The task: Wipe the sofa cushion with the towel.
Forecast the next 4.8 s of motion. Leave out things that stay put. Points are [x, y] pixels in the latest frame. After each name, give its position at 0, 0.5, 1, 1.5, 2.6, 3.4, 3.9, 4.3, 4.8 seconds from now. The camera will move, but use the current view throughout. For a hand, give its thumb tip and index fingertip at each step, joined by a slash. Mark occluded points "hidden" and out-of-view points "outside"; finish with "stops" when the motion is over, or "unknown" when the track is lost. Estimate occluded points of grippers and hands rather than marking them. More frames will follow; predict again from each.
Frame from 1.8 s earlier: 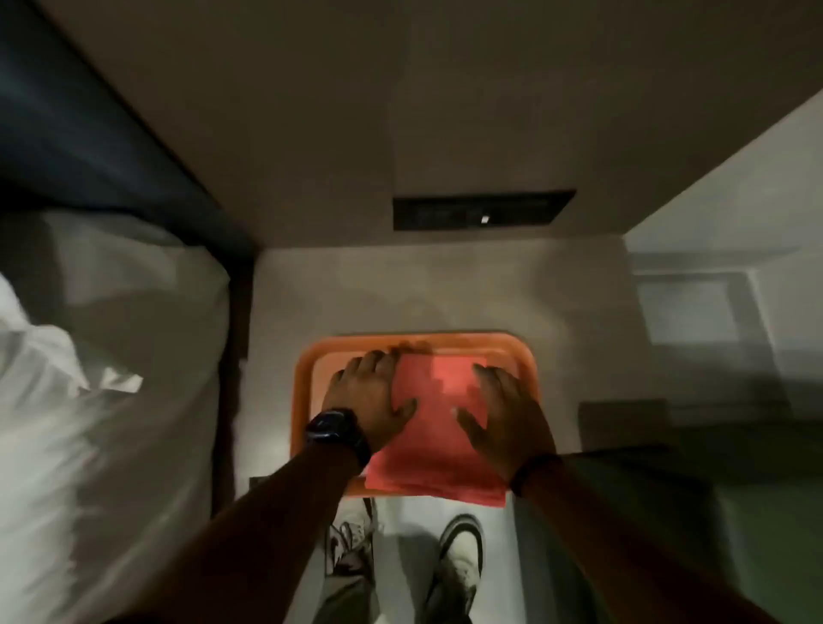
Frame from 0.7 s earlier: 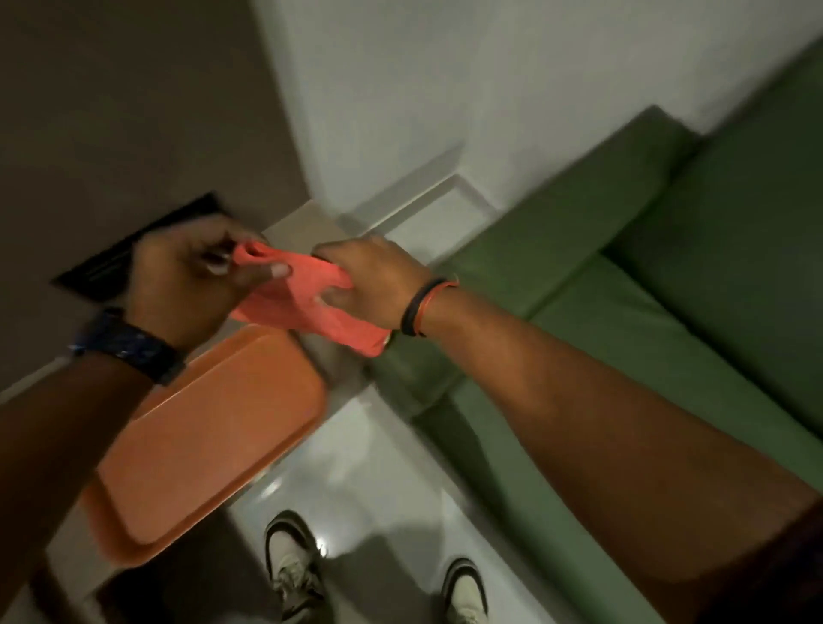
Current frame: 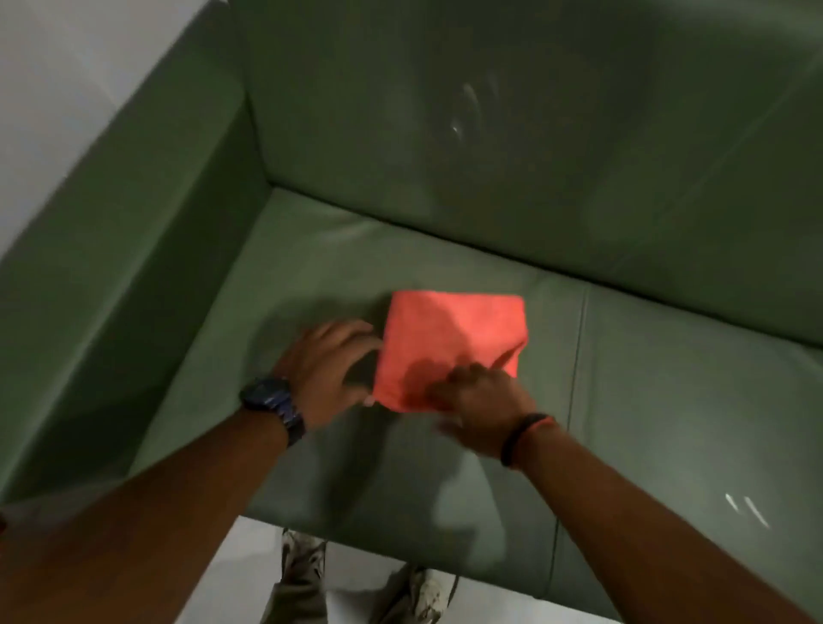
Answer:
red-orange folded towel: [453, 347] [425, 381] [409, 398] [434, 401] [402, 325] [471, 120] [478, 131] [500, 136] [493, 150]
left hand: [366, 395]/[376, 341] [312, 477]/[305, 366] [313, 475]/[303, 366] [314, 475]/[303, 365] [363, 323]/[363, 305] [456, 67]/[404, 15] [428, 127]/[396, 24] [440, 155]/[422, 30] [477, 112]/[458, 87]
right hand: [433, 411]/[426, 379] [369, 397]/[391, 356] [368, 433]/[381, 382] [384, 427]/[410, 379] [434, 294]/[434, 283] [444, 154]/[447, 91] [453, 163]/[453, 102] [478, 168]/[467, 98] [538, 109]/[542, 79]

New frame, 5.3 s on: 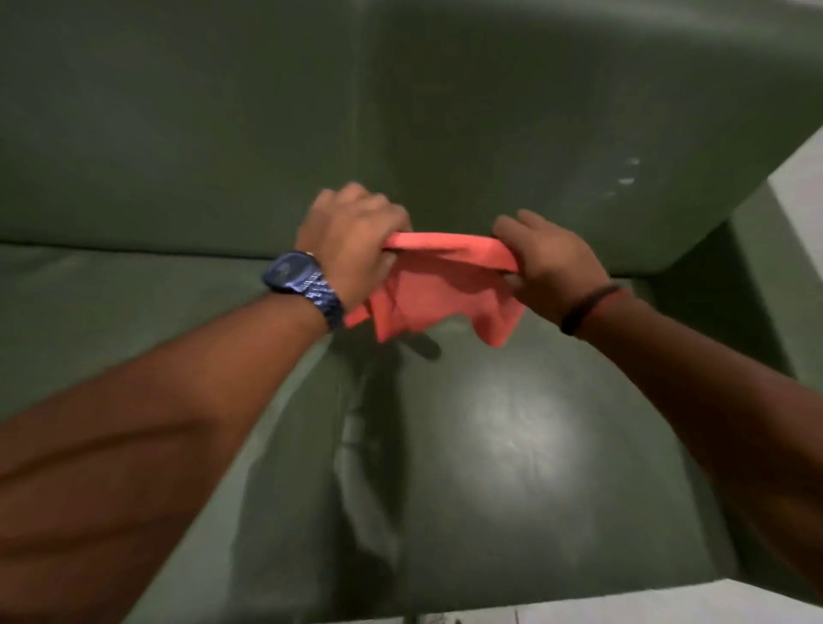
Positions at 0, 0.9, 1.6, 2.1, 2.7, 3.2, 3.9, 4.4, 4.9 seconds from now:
red-orange folded towel: [444, 283] [520, 439] [521, 443] [515, 453] [522, 346] [512, 325] [608, 268] [649, 186] [639, 172]
left hand: [387, 246]/[398, 234] [449, 528]/[428, 411] [444, 531]/[425, 412] [449, 528]/[425, 409] [478, 487]/[432, 385] [529, 328]/[509, 297] [586, 254]/[581, 232] [643, 153]/[626, 149] [629, 180]/[636, 99]
right hand: [500, 273]/[499, 250] [480, 460]/[488, 414] [484, 493]/[487, 428] [509, 508]/[489, 448] [502, 356]/[535, 328] [537, 328]/[577, 323] [640, 246]/[636, 227] [701, 144]/[700, 128] [623, 154]/[685, 159]

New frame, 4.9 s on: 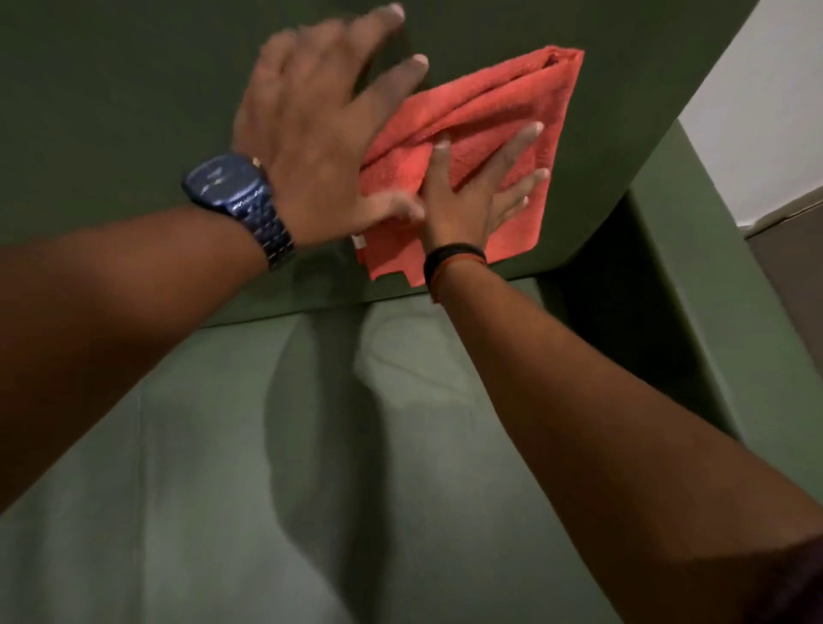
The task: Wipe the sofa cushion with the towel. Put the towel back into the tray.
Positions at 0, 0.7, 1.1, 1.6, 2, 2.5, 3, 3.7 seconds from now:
red-orange folded towel: [469, 161] [473, 177] [454, 178] [416, 195] [355, 229] outside hidden outside
left hand: [427, 191]/[405, 58] [290, 239]/[302, 77] [274, 254]/[287, 112] [375, 168]/[334, 101] [275, 176]/[285, 164] outside unknown
right hand: [436, 140]/[531, 132] [402, 255]/[487, 141] [399, 260]/[447, 136] [412, 239]/[406, 156] [419, 198]/[432, 174] outside unknown

